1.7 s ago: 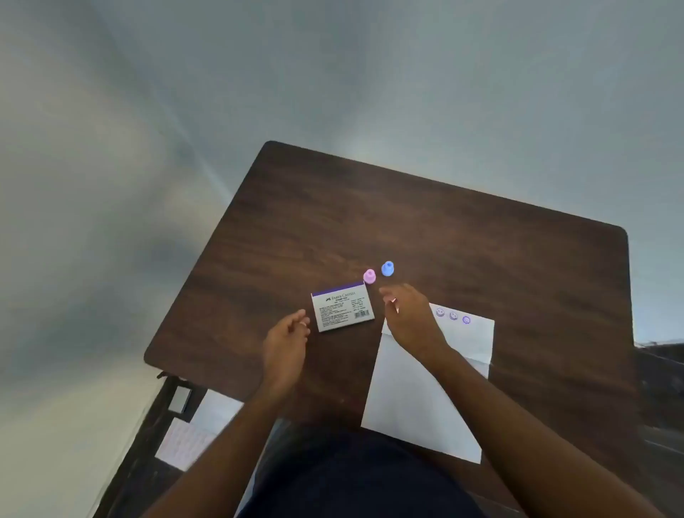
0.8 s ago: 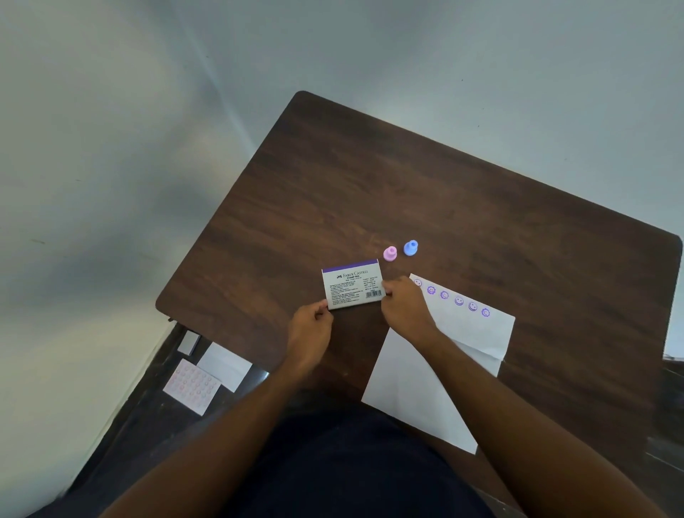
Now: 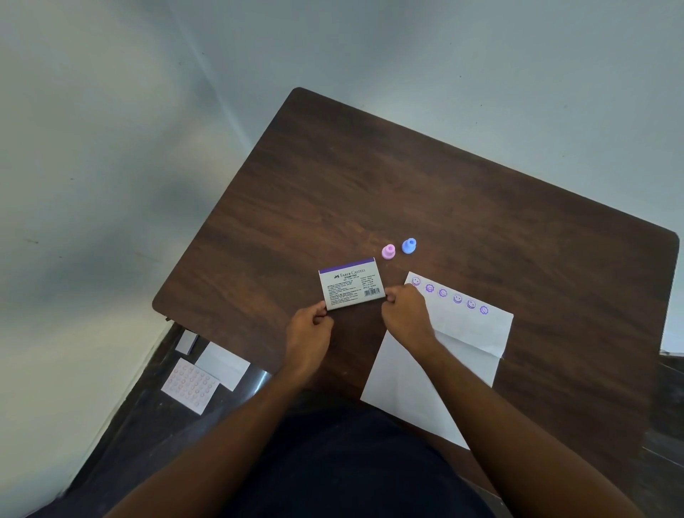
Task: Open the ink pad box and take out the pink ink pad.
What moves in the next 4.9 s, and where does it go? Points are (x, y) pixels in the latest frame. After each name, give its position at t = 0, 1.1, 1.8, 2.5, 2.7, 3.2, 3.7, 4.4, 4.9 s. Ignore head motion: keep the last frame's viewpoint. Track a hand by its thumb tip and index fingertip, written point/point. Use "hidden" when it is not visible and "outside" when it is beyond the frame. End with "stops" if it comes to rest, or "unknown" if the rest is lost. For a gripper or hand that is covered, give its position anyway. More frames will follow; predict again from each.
purple ink pad box with white lid: (352, 284) (349, 274) (348, 272) (345, 263) stops
small pink stamp: (388, 251) (388, 251) (388, 251) (388, 251) (388, 251) (381, 251) (389, 272) stops
left hand: (327, 317)/(326, 300) (317, 274)/(320, 254) (313, 268)/(319, 249) (349, 270)/(350, 254) (357, 276)/(361, 262) (354, 278)/(362, 265) (386, 279)/(376, 260) stops
right hand: (387, 297)/(384, 296) (380, 252)/(374, 259) (352, 238)/(353, 240) (395, 245)/(396, 247) (393, 250)/(395, 252) (384, 259)/(386, 253) (391, 270)/(389, 266) stops

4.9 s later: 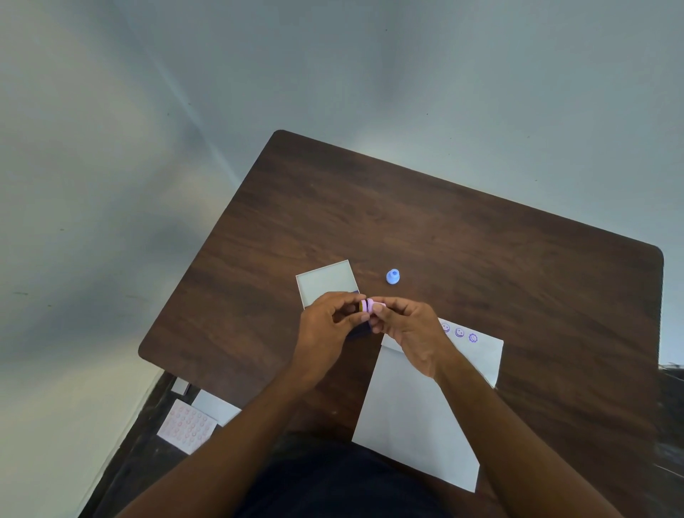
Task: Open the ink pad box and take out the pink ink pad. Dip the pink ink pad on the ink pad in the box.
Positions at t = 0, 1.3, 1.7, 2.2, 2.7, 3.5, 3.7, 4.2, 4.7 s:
small pink stamp: (375, 307) (349, 317) (346, 313) (344, 315) (341, 317) (338, 322) (337, 320) (336, 312) (335, 314)
round pink stamp cap: (363, 305) (282, 338) (279, 337) (275, 340) hidden hidden hidden hidden hidden
left hand: (365, 312)/(358, 297) (286, 339)/(280, 331) (281, 341)/(274, 328) (314, 325)/(302, 302) (339, 330)/(325, 302) (343, 334)/(331, 306) (341, 332)/(329, 305) (342, 325)/(323, 303) (337, 325)/(322, 298)
right hand: (375, 304)/(367, 301) (357, 313)/(345, 310) (354, 311)/(342, 307) (348, 314)/(330, 310) (347, 314)/(332, 309) (347, 317)/(331, 314) (347, 315)/(332, 313) (345, 317)/(333, 305) (344, 313)/(328, 305)

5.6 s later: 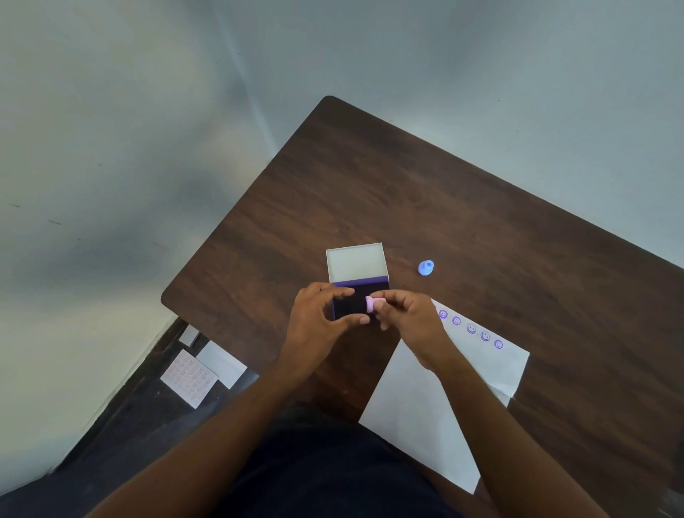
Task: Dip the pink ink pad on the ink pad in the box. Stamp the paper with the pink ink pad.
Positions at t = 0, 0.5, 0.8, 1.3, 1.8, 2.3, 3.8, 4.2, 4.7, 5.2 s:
small pink stamp: (374, 304) (362, 307) (360, 306) (360, 308) (360, 308) hidden (523, 355) stops
left hand: (365, 316)/(349, 290) (350, 326)/(332, 282) (348, 324)/(331, 283) (350, 325)/(334, 284) (351, 324)/(336, 282) (354, 328)/(339, 284) (502, 356)/(505, 328) stops
right hand: (377, 302)/(372, 300) (361, 312)/(361, 299) (360, 316)/(361, 297) (361, 324)/(360, 300) (362, 322)/(361, 298) (361, 321)/(359, 296) (520, 355)/(521, 355) (520, 351)/(519, 351) (523, 354)/(523, 363) (521, 352)/(522, 360)

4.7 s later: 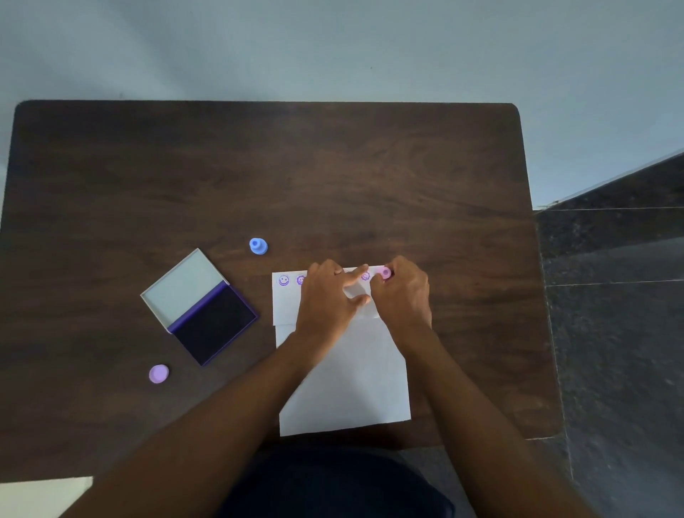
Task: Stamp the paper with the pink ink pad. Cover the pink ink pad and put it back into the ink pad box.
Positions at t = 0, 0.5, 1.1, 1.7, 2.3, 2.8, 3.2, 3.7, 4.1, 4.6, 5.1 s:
small pink stamp: (386, 272) (386, 272) (391, 281) (387, 303) (327, 307) (245, 333) (211, 351) (203, 355) (184, 358) (159, 382) (150, 392)
round pink stamp cap: (158, 374) (158, 374) (158, 374) (158, 374) (158, 374) (158, 374) (158, 374) (156, 378) (154, 386) (157, 383) (146, 394)
left hand: (367, 292)/(361, 264) (369, 289)/(359, 264) (367, 289)/(363, 264) (366, 287)/(354, 266) (259, 331)/(253, 314) (196, 375)/(185, 361) (155, 385)/(128, 378) (154, 377)/(150, 372) (155, 385)/(147, 381) (158, 392)/(149, 387) (145, 402)/(130, 392)
right hand: (387, 274)/(391, 283) (385, 273)/(389, 280) (391, 281)/(392, 295) (383, 302)/(386, 302) (324, 301)/(330, 308) (242, 327)/(254, 327) (207, 346)/(220, 341) (203, 350)/(211, 341) (182, 356)/(190, 343) (155, 383)/(155, 377) (155, 384)/(157, 386)

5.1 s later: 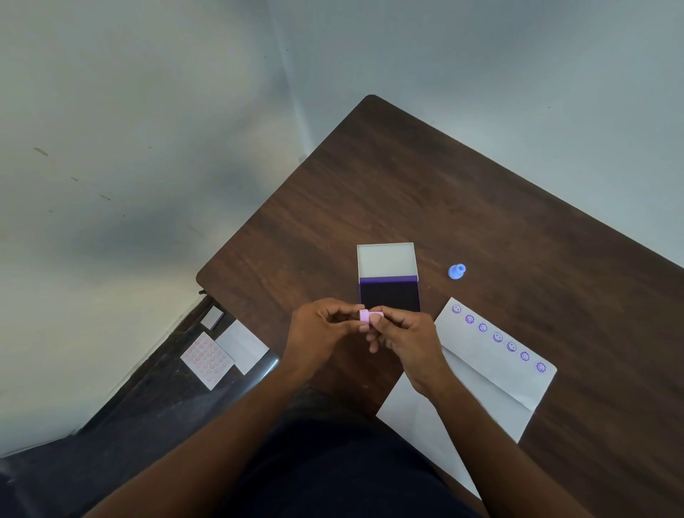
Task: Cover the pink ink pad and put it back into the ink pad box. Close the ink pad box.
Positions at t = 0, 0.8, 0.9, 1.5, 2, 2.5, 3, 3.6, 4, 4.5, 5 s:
purple ink pad box with white lid: (388, 280) (388, 280) (388, 280) (388, 280) (388, 280) (388, 280) (396, 290) (402, 297) (403, 305) stops
small pink stamp: (373, 317) (420, 295) (431, 294) (468, 282) (472, 290) (474, 291) stops
round pink stamp cap: (363, 316) (412, 294) (423, 292) hidden hidden hidden hidden hidden hidden hidden hidden
left hand: (365, 320)/(363, 308) (414, 302)/(405, 284) (424, 300)/(413, 281) (448, 294)/(438, 272) (457, 300)/(446, 278) (389, 268)/(385, 257) (367, 268)/(361, 260) (356, 275)/(364, 269) (355, 302)/(366, 299) (359, 310)/(366, 306) (360, 293)/(368, 288)
right hand: (374, 315)/(367, 317) (423, 294)/(419, 290) (433, 291)/(431, 289) (469, 277)/(470, 285) (466, 290)/(474, 290) (453, 284)/(451, 272) (428, 275)/(422, 265) (444, 278)/(440, 271) (450, 295)/(439, 297) (444, 300)/(437, 306) (448, 297)/(445, 295)

